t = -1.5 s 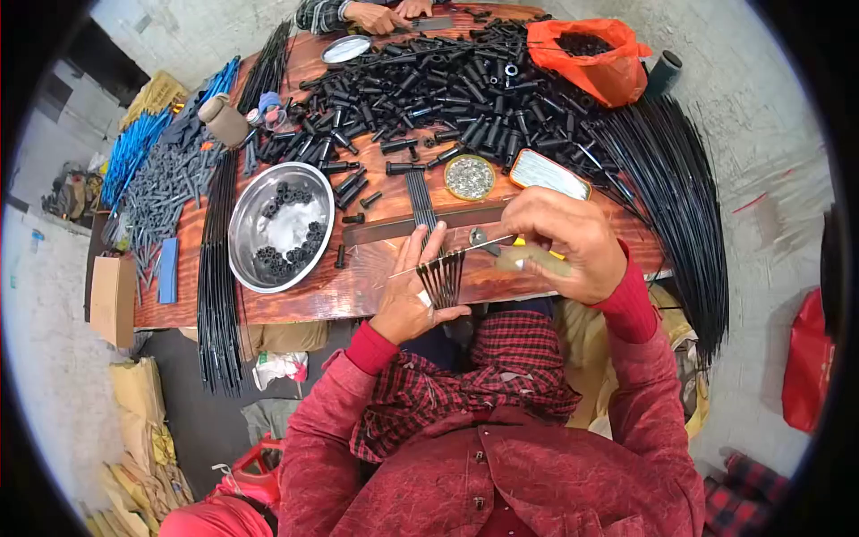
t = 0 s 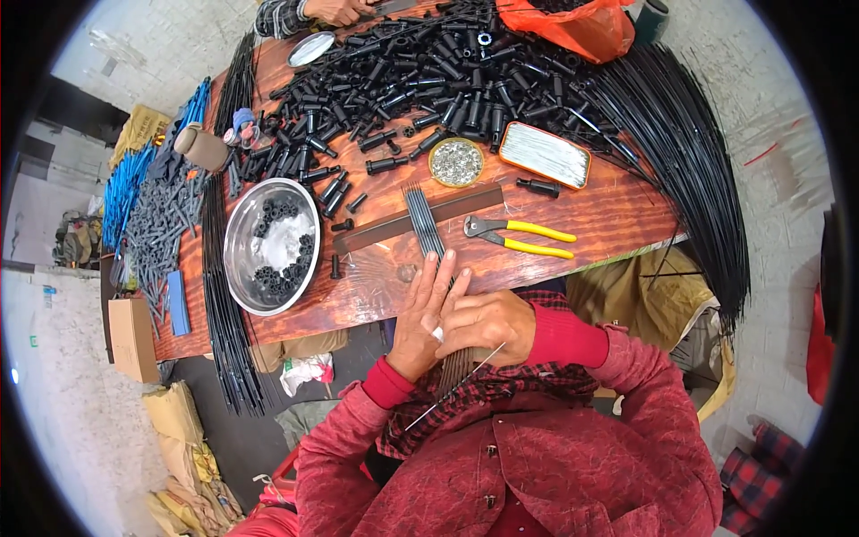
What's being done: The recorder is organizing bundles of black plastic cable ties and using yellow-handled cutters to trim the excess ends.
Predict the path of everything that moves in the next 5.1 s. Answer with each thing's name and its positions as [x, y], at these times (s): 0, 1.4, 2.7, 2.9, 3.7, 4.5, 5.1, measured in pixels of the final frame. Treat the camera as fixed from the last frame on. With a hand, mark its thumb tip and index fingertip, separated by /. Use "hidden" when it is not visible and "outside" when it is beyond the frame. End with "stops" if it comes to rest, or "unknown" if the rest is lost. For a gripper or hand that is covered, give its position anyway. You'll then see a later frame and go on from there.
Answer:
bundle of thin black ribs: [442, 289] [422, 284] [424, 296] [422, 297] [429, 306] stops
thin metal wire: [456, 385] [405, 389] [394, 415] [394, 414] [427, 437] [428, 440] [431, 444]
left hand: [467, 314]/[471, 271] [440, 281]/[447, 242] [449, 306]/[429, 245] [415, 279]/[431, 245] stops
right hand: [461, 360]/[449, 352] [450, 326]/[422, 312] [539, 151]/[541, 148] [540, 145]/[540, 145] [432, 165]/[411, 162] [423, 166]/[406, 163] [423, 167]/[408, 162]

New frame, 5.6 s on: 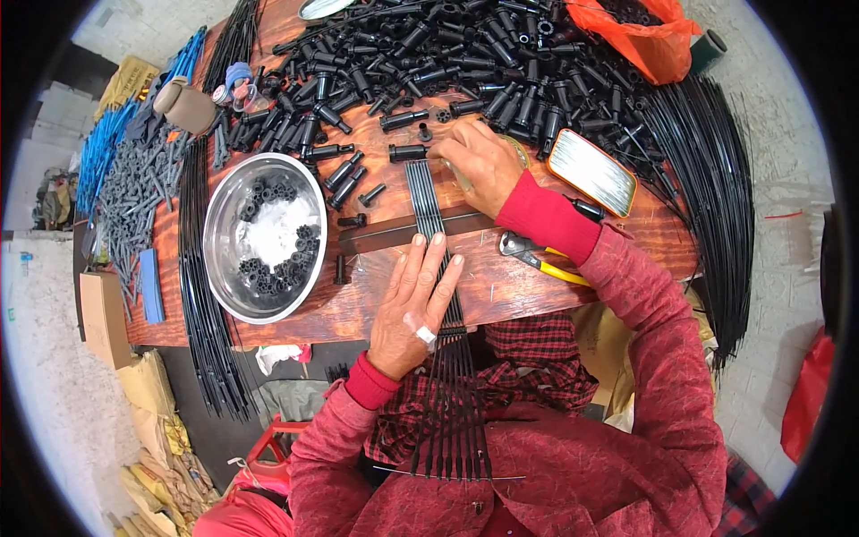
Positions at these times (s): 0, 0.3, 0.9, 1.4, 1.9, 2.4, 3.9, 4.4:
bundle of thin black ribs: [450, 329] [449, 330] [450, 330] [451, 331] [451, 332] [452, 332] [462, 337] [464, 377]
thin metal wire: [450, 478] [449, 478] [453, 482] [460, 484] [459, 486] [464, 487] [465, 423] [462, 482]
left hand: [433, 294]/[457, 258] [432, 294]/[456, 258] [432, 295]/[458, 258] [432, 295]/[458, 258] [432, 296]/[459, 258] [432, 295]/[460, 259] [470, 339]/[479, 296] [476, 348]/[481, 306]
right hand: [453, 160]/[440, 151] [453, 160]/[440, 152] [447, 162]/[429, 153] [443, 156]/[429, 152] [443, 161]/[423, 152] [440, 161]/[423, 152] [479, 399]/[464, 397] [490, 405]/[464, 394]

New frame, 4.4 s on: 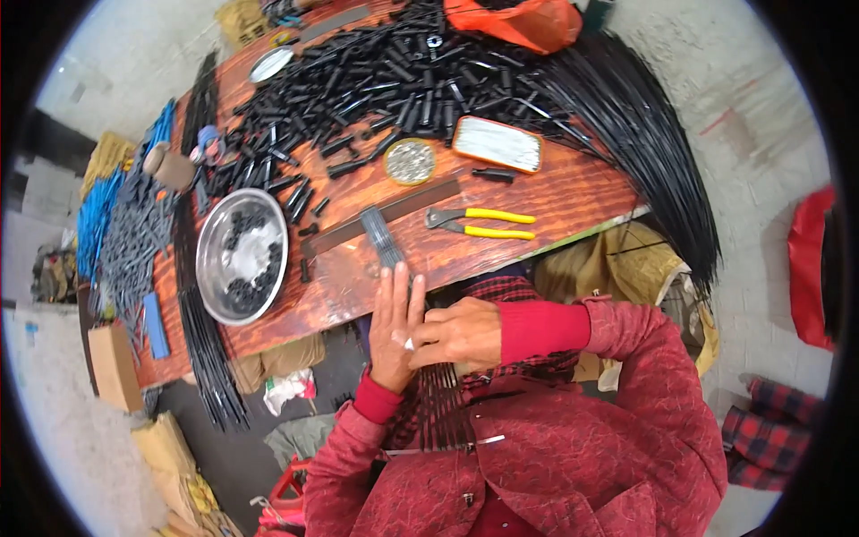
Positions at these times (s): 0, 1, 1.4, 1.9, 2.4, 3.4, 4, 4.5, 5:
bundle of thin black ribs: [423, 342] [433, 342] [435, 341] [437, 340] [439, 341] [441, 343] hidden hidden hidden
thin metal wire: [444, 447] [469, 473] [474, 471] [480, 469] [482, 471] [486, 477] hidden hidden hidden
left hand: [432, 318]/[425, 276] [448, 329]/[419, 278] unknown
right hand: [453, 365]/[422, 355] [487, 139]/[487, 138] [492, 132]/[490, 132] [430, 157]/[422, 152] [397, 189]/[383, 188] [396, 191]/[383, 190] [392, 189]/[382, 188] [392, 189]/[384, 188] [388, 192]/[376, 187]

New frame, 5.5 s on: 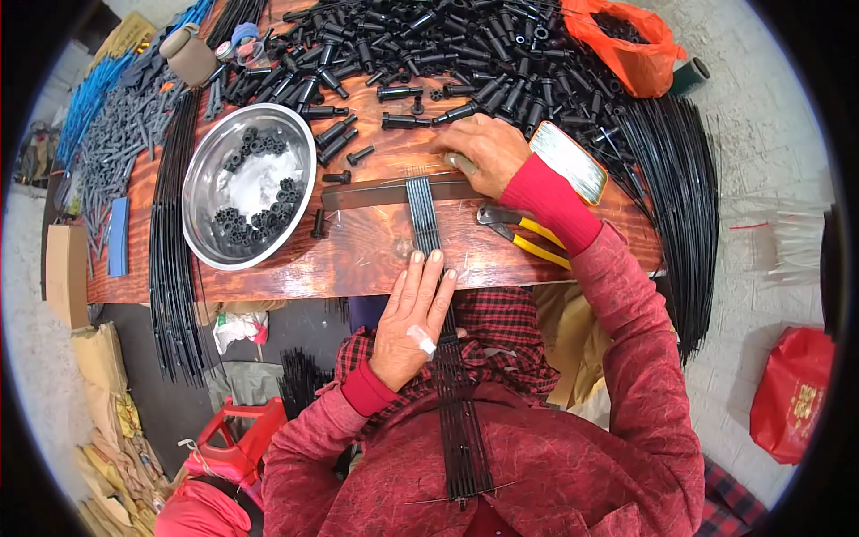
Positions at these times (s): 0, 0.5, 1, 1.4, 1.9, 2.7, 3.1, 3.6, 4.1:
bundle of thin black ribs: [448, 346] [447, 347] [449, 334] [443, 292] [440, 261] [522, 298] [521, 302] [543, 257] [508, 228]
thin metal wire: [464, 497] [462, 495] [462, 475] [411, 359] [395, 295] hidden hidden hidden hidden
left hand: [459, 328]/[451, 271] [460, 328]/[452, 271] [433, 305]/[452, 265] [428, 320]/[461, 278] [403, 206]/[445, 174] [427, 375]/[436, 368] [457, 394]/[442, 377] [455, 375]/[443, 363] [422, 378]/[414, 367]
right hand: [452, 159]/[440, 148] [450, 184]/[437, 171] [459, 382]/[432, 376] [449, 365]/[442, 354] [451, 358]/[456, 336] [599, 186]/[569, 172] [583, 177]/[561, 173] [583, 178]/[561, 167] [595, 278]/[587, 264]

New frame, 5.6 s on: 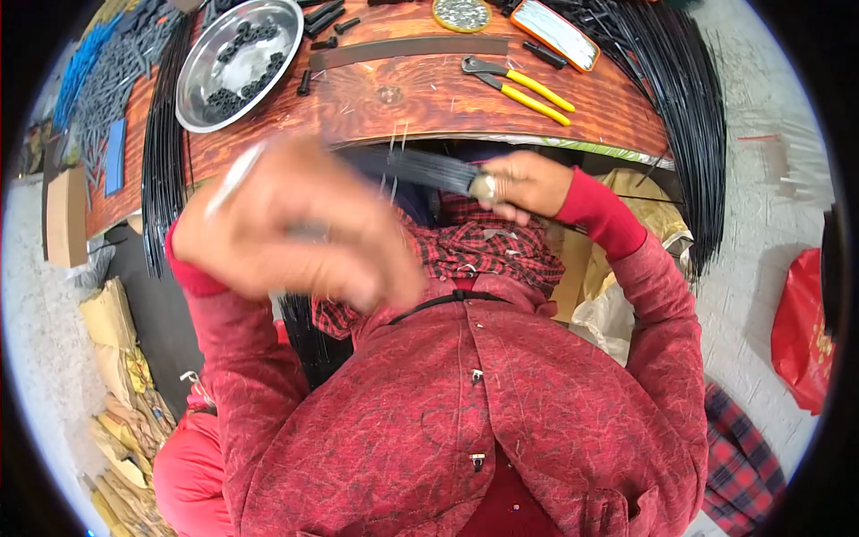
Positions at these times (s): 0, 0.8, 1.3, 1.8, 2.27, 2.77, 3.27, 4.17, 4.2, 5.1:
bundle of thin black ribs: [436, 172] [443, 35] [454, 71] [474, 84] [486, 81] [502, 80] [518, 305] stops
left hand: [387, 287]/[408, 271] outside [474, 28]/[482, 36] [482, 27]/[494, 42] [483, 25]/[505, 47] [463, 7]/[513, 26] [545, 143]/[553, 137] [478, 102]/[486, 89] stops
right hand: [482, 190]/[488, 210] [443, 67]/[422, 79] [453, 108]/[439, 116] [531, 17]/[515, 1] outside/[476, 3] outside [680, 430]/[638, 407] [508, 170]/[487, 167] [508, 170]/[486, 165] [512, 151]/[484, 136]

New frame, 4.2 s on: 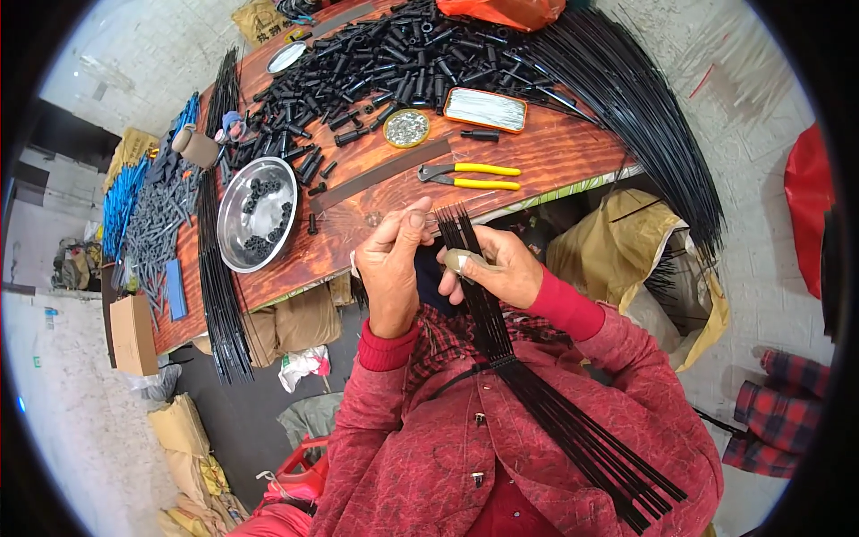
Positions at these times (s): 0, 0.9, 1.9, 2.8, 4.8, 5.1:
black plastic sleeve: [346, 138] [346, 138] [346, 138] hidden [356, 194] [374, 233]
small black plastic peg: hidden hidden hidden hidden [374, 169] [395, 209]
left hand: [412, 215]/[421, 201] [415, 216]/[421, 204] [414, 223]/[415, 212] [363, 123]/[354, 110] [369, 171]/[378, 158] [388, 211]/[403, 199]
right hand: [453, 255]/[443, 256] [454, 239]/[438, 234] [436, 246]/[432, 244] [445, 234]/[443, 238] [446, 237]/[441, 247] [441, 250]/[435, 255]

